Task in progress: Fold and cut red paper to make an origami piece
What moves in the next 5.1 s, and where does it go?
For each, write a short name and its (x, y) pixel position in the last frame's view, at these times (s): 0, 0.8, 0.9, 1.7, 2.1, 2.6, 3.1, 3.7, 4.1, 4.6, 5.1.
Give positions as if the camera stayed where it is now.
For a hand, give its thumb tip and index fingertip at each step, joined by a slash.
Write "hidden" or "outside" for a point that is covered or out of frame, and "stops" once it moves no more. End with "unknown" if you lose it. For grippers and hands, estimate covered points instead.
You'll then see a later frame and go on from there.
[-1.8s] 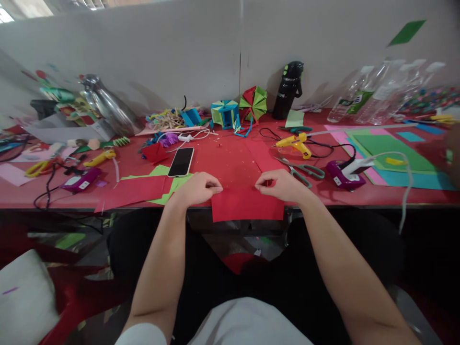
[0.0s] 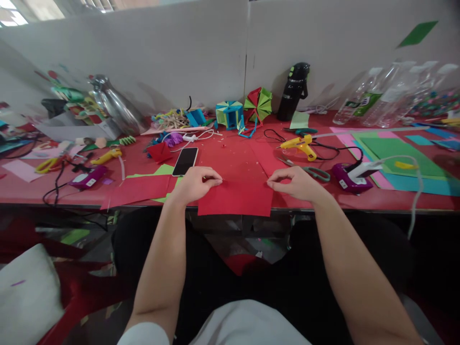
red origami paper sheet: (237, 197) (232, 205) (239, 200) (238, 197) (232, 186) (246, 189) (251, 198) (242, 193) (241, 199) (245, 197) (244, 197)
left hand: (221, 181)/(222, 184) (233, 188)/(235, 192) (224, 188)/(225, 191) (243, 182)/(244, 180) (227, 170)/(226, 173) (239, 173)/(236, 170) (233, 171)/(243, 169) (241, 178)/(234, 167) (246, 185)/(246, 171) (245, 184)/(244, 179) (246, 184)/(244, 179)
right hand: (271, 185)/(270, 188) (261, 187)/(258, 191) (266, 182)/(264, 185) (264, 183)/(261, 185) (266, 175)/(264, 171) (256, 179)/(254, 178) (261, 176)/(254, 170) (266, 184)/(256, 173) (253, 188)/(250, 180) (253, 183)/(255, 181) (254, 184)/(255, 182)

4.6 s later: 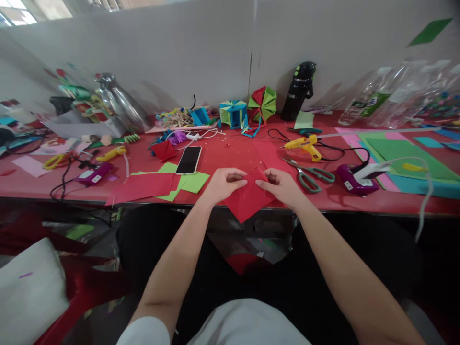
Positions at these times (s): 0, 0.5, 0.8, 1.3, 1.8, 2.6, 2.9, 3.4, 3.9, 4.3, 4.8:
left hand: (249, 183)/(248, 178) (249, 183)/(248, 177) (249, 181)/(248, 178) (252, 185)/(251, 183) (251, 185)/(251, 183) (251, 192)/(253, 181) (253, 188)/(251, 185) (251, 190)/(250, 184) (252, 191)/(250, 184) (250, 189)/(249, 184) (245, 185)/(241, 180)
right hand: (257, 182)/(259, 180) (257, 183)/(259, 181) (257, 183)/(259, 181) (259, 177)/(259, 181) (258, 178)/(260, 182) (258, 180)/(263, 181) (258, 180)/(263, 181) (258, 181)/(261, 181) (258, 181)/(261, 180) (260, 177)/(264, 187) (260, 181)/(269, 189)

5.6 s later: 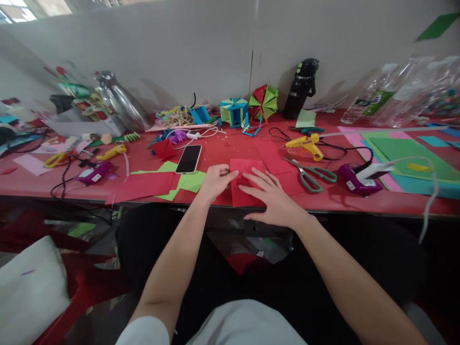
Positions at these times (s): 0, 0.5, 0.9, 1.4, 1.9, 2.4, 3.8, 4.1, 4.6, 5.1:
red origami paper sheet: (245, 182) (245, 193) (252, 194) (251, 191) (247, 198) (251, 191) (252, 197) stops
left hand: (241, 172)/(237, 176) (236, 161)/(243, 165) (246, 174)/(244, 169) (237, 166)/(244, 164) (250, 190)/(251, 168) (251, 185)/(248, 178) (253, 188)/(250, 181) stops
right hand: (247, 219)/(238, 188) (266, 179)/(259, 170) (263, 177)/(259, 171) (275, 176)/(260, 170) (258, 184)/(253, 179) (258, 184)/(258, 178) (258, 184)/(256, 180) (260, 179)/(261, 181) (265, 173)/(267, 182) (263, 174)/(263, 178)

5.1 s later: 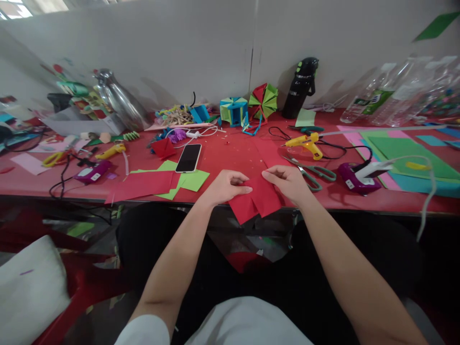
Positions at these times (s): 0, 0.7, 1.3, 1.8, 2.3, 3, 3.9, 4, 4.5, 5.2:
red origami paper sheet: (254, 198) (255, 206) (247, 201) (251, 185) (253, 186) (252, 182) (250, 189) (250, 189) (250, 191) (253, 196)
left hand: (254, 191)/(251, 183) (255, 194)/(253, 187) (244, 173)/(243, 177) (247, 176)/(236, 180) (248, 182)/(252, 179) (243, 164)/(249, 162) (250, 180)/(248, 173) (250, 180)/(248, 173) (250, 182)/(249, 177) (252, 187)/(251, 181)
right hand: (263, 173)/(263, 178) (260, 186)/(267, 192) (259, 181)/(270, 191) (258, 185)/(258, 168) (259, 185)/(258, 184) (264, 175)/(263, 171) (257, 182)/(263, 166) (257, 182)/(262, 166) (257, 182)/(260, 172) (265, 172)/(265, 177)

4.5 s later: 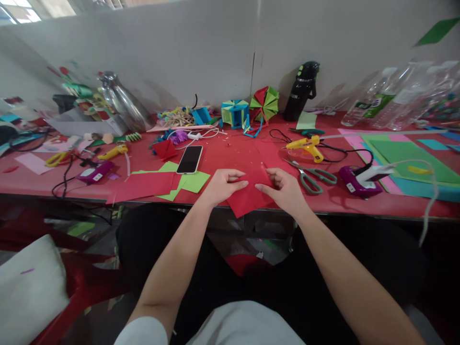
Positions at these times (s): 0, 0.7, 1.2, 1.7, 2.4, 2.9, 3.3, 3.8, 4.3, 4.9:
red origami paper sheet: (251, 193) (253, 198) (253, 196) (249, 193) (256, 181) stops
left hand: (251, 184)/(249, 180) (253, 189)/(251, 183) (254, 187)/(251, 181) (249, 183)/(244, 178) (247, 183)/(244, 180) (246, 176)/(250, 176) (256, 180)/(255, 175) stops
right hand: (257, 184)/(260, 175) (266, 174)/(266, 179) (265, 173)/(263, 178) (266, 179)/(267, 185) (259, 204)/(257, 175) (262, 183)/(267, 182) (259, 183)/(260, 176) (263, 179)/(261, 181) (266, 180)/(260, 177) (265, 182)/(262, 184)

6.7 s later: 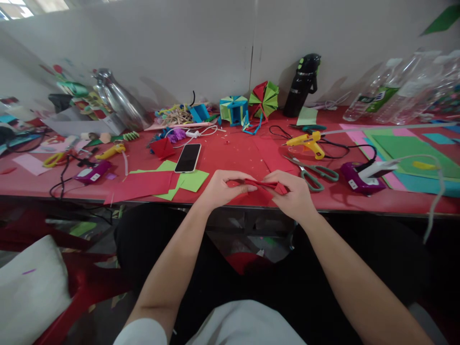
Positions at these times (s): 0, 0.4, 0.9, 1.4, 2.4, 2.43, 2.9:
red origami paper sheet: (260, 186) (260, 186) (260, 189) (260, 190) (252, 197) (252, 197) (252, 191)

